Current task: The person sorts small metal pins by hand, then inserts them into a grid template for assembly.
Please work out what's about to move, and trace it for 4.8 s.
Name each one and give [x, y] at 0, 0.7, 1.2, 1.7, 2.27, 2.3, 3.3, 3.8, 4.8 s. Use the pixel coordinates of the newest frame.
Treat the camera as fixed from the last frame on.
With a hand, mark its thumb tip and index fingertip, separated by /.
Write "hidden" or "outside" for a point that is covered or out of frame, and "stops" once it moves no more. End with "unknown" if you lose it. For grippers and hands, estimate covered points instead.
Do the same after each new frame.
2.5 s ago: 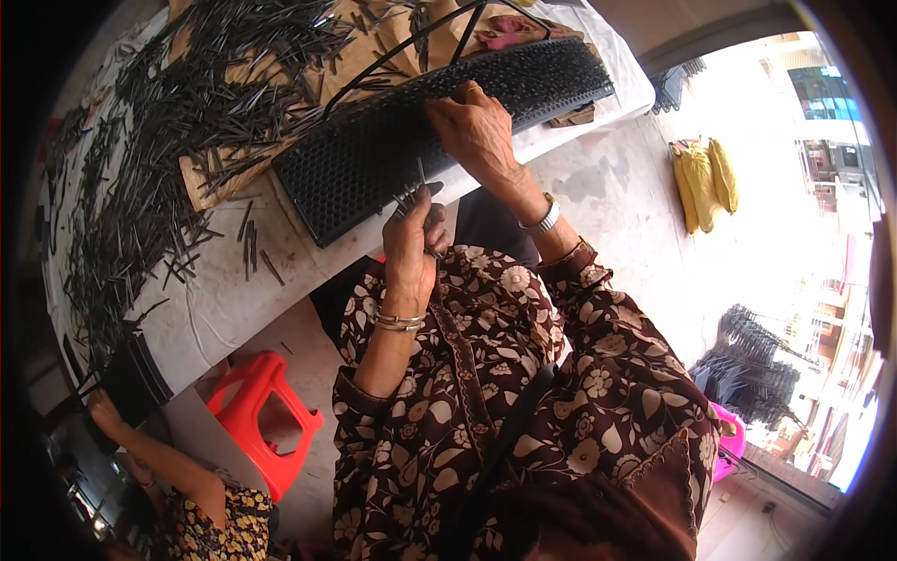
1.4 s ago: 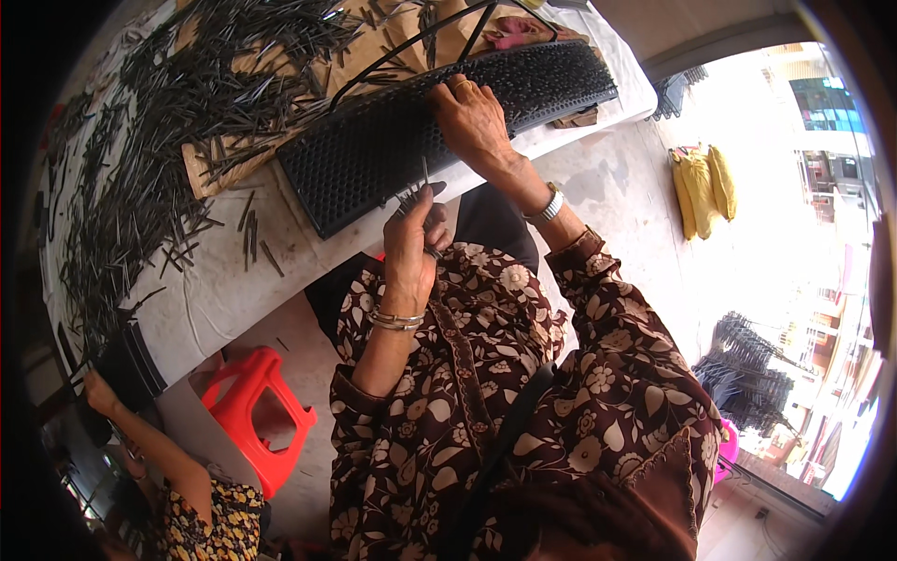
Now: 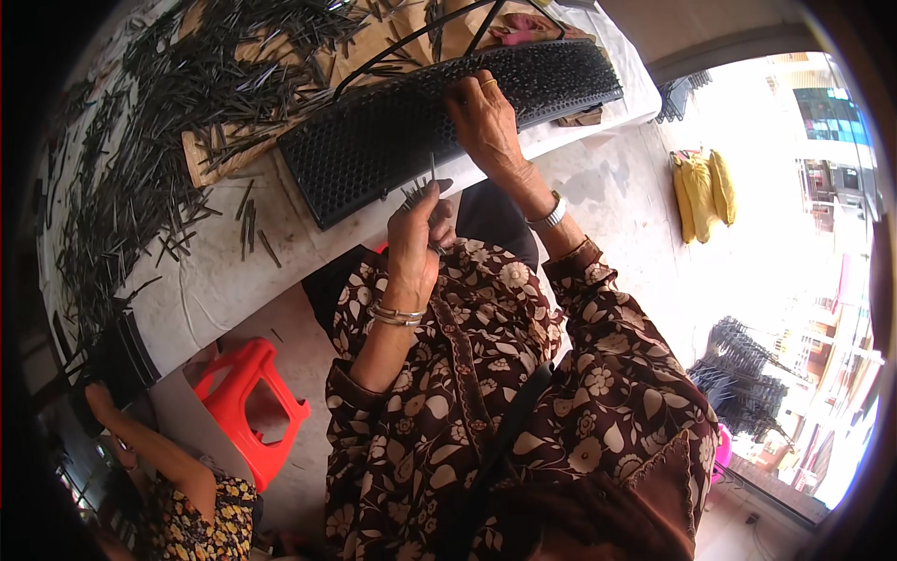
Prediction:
right hand: [451, 102]/[457, 90] [452, 96]/[462, 79] [448, 95]/[449, 87] [448, 100]/[447, 90] [446, 109]/[452, 94] [449, 114]/[454, 101] [453, 102]/[457, 95] [456, 101]/[460, 93] [459, 158]/[457, 148]

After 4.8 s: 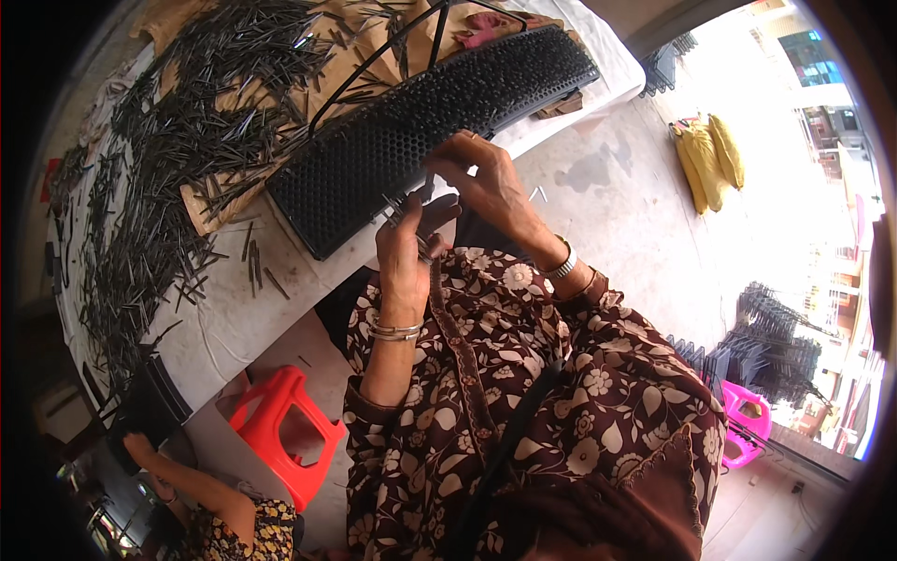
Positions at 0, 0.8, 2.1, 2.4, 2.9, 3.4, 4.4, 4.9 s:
bunch of thin metal pins: [401, 210] [403, 207] [396, 205] [389, 207] [380, 208] [391, 217] [400, 218] [402, 221]
left hand: [420, 188]/[433, 191] [426, 192]/[435, 196] [406, 194]/[420, 196] [403, 194]/[412, 198] [396, 192]/[408, 188] [397, 189]/[409, 187] [405, 196]/[418, 194] [403, 194]/[412, 188]
right hand: [435, 171]/[432, 162] [431, 179]/[427, 177] [389, 100]/[388, 94] [386, 106]/[383, 99] [394, 154]/[393, 145] [410, 144]/[411, 142] [401, 108]/[405, 102] [402, 128]/[405, 114]

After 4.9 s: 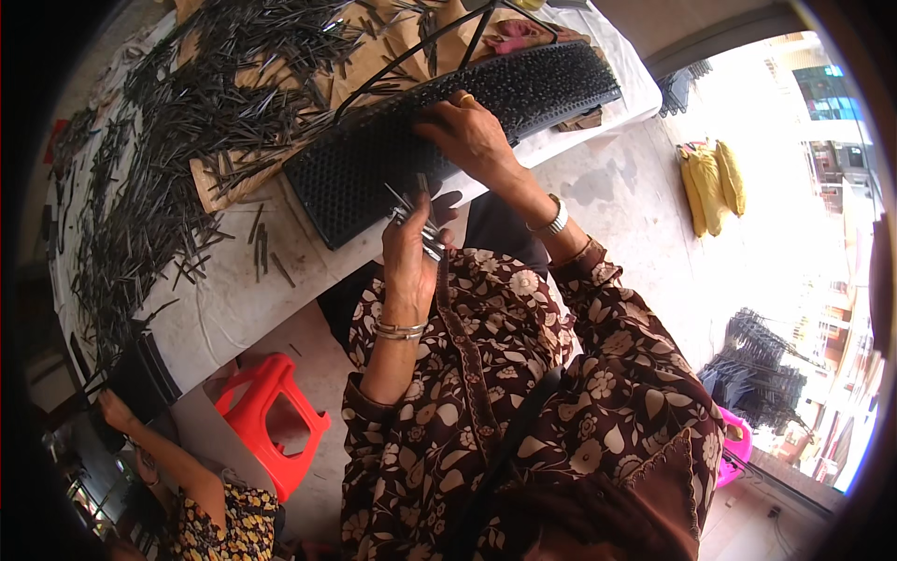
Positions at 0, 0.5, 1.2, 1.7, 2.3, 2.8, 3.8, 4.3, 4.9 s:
left hand: [422, 192]/[431, 187] [446, 197]/[466, 200] [440, 192]/[461, 194] [422, 186]/[438, 186] [436, 188]/[451, 191] [429, 194]/[443, 192] [433, 195]/[443, 196] [431, 193]/[441, 191] [442, 191]/[444, 194]
right hand: [427, 126]/[431, 112] [434, 187]/[428, 182] [441, 149]/[439, 154] [447, 202]/[443, 175] [460, 178]/[453, 175] [448, 113]/[456, 107] [422, 119]/[422, 110] [437, 131]/[435, 116] [454, 169]/[448, 165]

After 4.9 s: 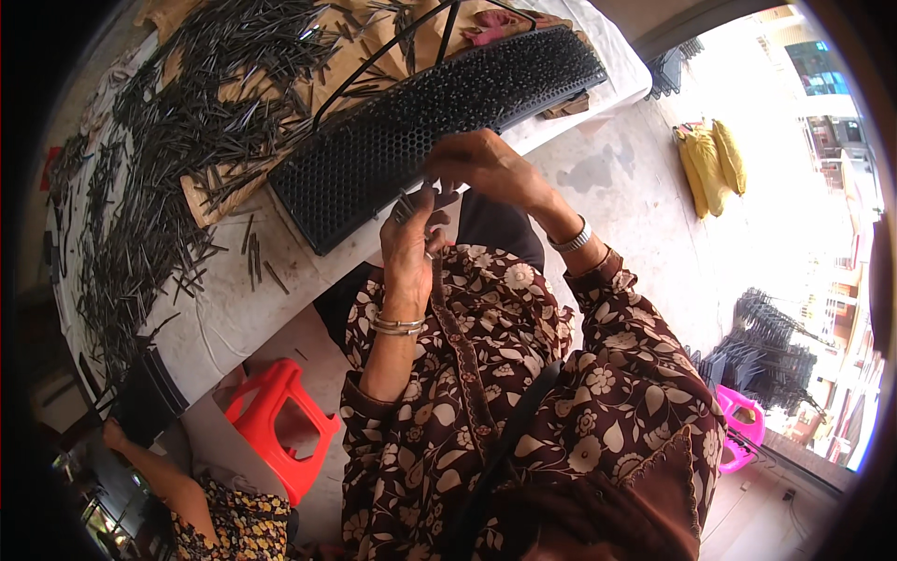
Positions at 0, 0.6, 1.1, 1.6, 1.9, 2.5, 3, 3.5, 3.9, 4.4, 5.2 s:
bunch of thin metal pins: [408, 210] [420, 222] [413, 209] [430, 216] [424, 225] [421, 227] [415, 209] [421, 212] [409, 208] [414, 209] [431, 207]
left hand: [427, 188]/[431, 191] [413, 192]/[426, 187] [420, 192]/[434, 191] [447, 194]/[460, 198] [421, 187]/[439, 189] [414, 184]/[432, 190] [435, 192]/[444, 194] [440, 196]/[450, 200] [427, 187]/[442, 188] [421, 193]/[434, 208] [435, 196]/[440, 222]
right hand: [438, 165]/[432, 161] [444, 118]/[445, 113] [431, 129]/[423, 110] [450, 188]/[439, 186] [447, 188]/[447, 174] [462, 224]/[440, 205] [450, 186]/[449, 175] [450, 188]/[447, 187] [461, 153]/[459, 150] [457, 120]/[460, 114] [449, 146]/[453, 136]

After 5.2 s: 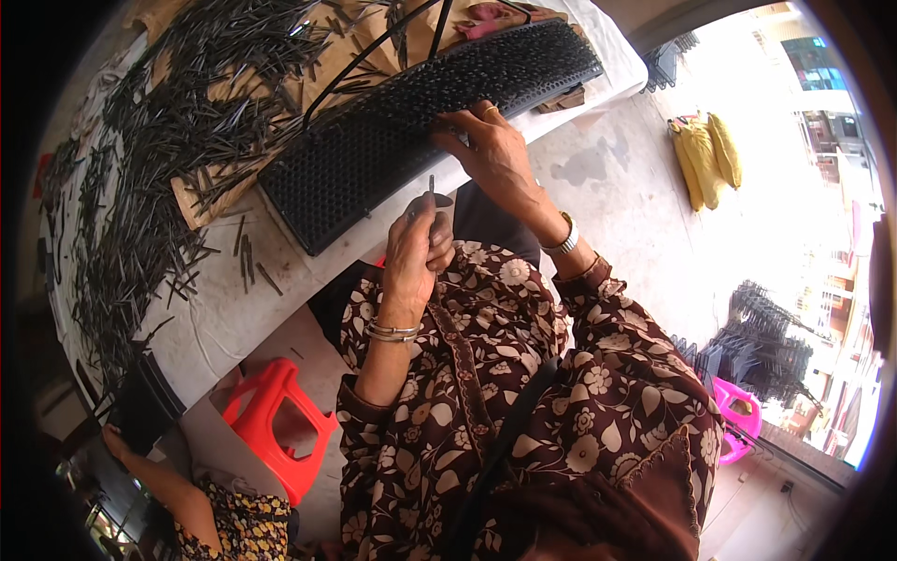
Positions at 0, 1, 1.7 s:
bunch of thin metal pins: [423, 205] [403, 190] [417, 206]
left hand: [427, 193]/[433, 219] [412, 190]/[423, 191] [426, 197]/[441, 195]
right hand: [442, 142]/[445, 131] [438, 125]/[440, 112] [452, 166]/[451, 159]

